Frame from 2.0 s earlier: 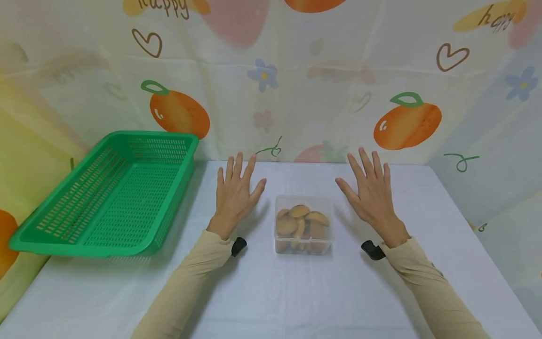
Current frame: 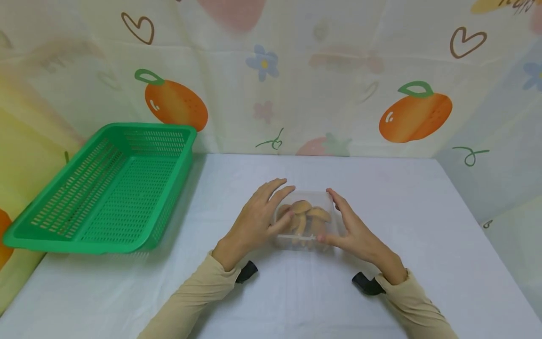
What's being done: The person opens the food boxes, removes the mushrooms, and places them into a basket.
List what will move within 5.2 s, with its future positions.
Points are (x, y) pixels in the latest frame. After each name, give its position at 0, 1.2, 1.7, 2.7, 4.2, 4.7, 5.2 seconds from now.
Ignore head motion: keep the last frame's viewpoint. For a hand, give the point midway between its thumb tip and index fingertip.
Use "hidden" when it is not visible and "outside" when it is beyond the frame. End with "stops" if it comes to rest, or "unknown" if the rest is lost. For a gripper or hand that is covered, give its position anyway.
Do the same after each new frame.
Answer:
left hand: (288, 200) (303, 231) (302, 232) (289, 210) (281, 200) (286, 224) (286, 220)

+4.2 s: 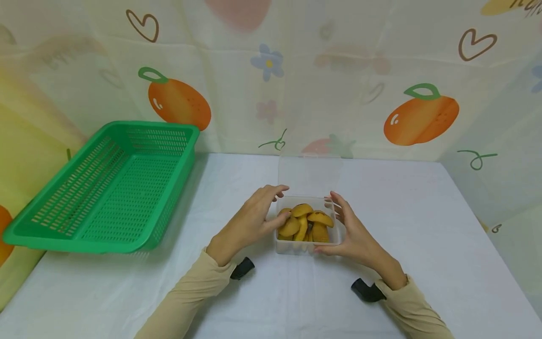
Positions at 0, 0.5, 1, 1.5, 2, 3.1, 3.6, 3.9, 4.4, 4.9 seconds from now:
yellow mushroom with dark-tipped stem: (290, 228) (288, 226) (288, 223) (282, 219) (282, 216) (279, 211) (278, 215) (278, 218) (270, 206) (246, 197)
left hand: (284, 202) (289, 226) (289, 222) (281, 214) (281, 213) (271, 212) (271, 219) (270, 221) (262, 211) (239, 204)

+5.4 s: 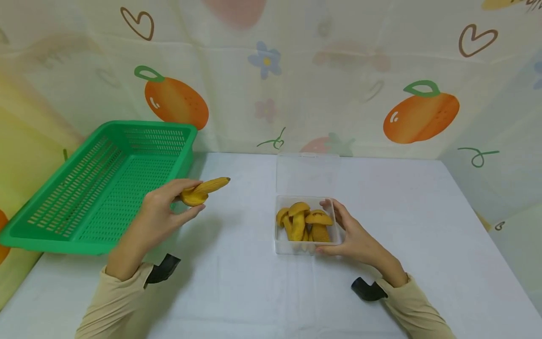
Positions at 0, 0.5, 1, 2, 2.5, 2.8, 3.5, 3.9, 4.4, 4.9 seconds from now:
yellow mushroom with dark-tipped stem: (203, 189) (174, 186) (154, 186) (132, 199) (130, 208) (131, 210) (132, 228) stops
left hand: (198, 197) (170, 194) (151, 192) (131, 203) (133, 210) (137, 212) (141, 211) (143, 205) (150, 199) (176, 201)

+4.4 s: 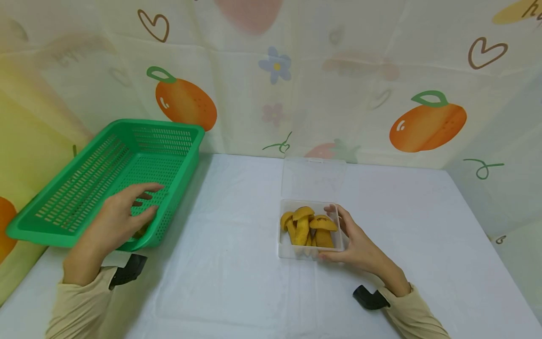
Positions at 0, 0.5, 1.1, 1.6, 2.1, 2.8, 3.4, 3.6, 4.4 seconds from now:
left hand: (157, 198) (183, 200) (219, 204) (253, 212) (280, 214) (300, 218) (302, 221) (303, 222) (289, 216)

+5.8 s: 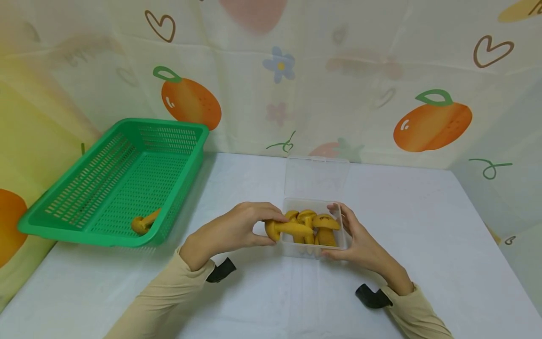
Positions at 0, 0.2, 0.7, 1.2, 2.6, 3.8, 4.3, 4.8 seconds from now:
yellow mushroom with long tapered stem: (287, 229) (281, 224) (258, 213) (234, 204) (165, 182) (150, 197) (148, 203) (151, 205)
left hand: (276, 233) (272, 229) (251, 219) (226, 212) (157, 190) (144, 203) (146, 207) (145, 201)

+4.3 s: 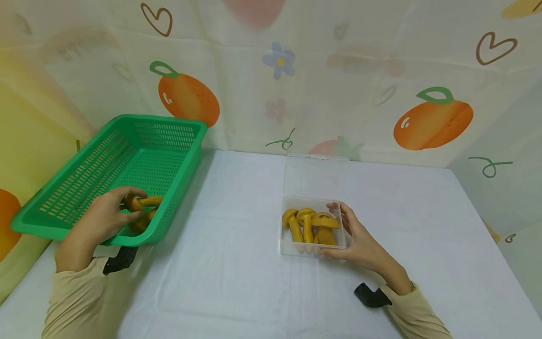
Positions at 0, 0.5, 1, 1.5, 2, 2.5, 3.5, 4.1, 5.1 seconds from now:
left hand: (142, 205) (142, 200) (153, 194) (172, 196) (201, 199) (236, 202) (297, 215) (319, 225) (322, 237)

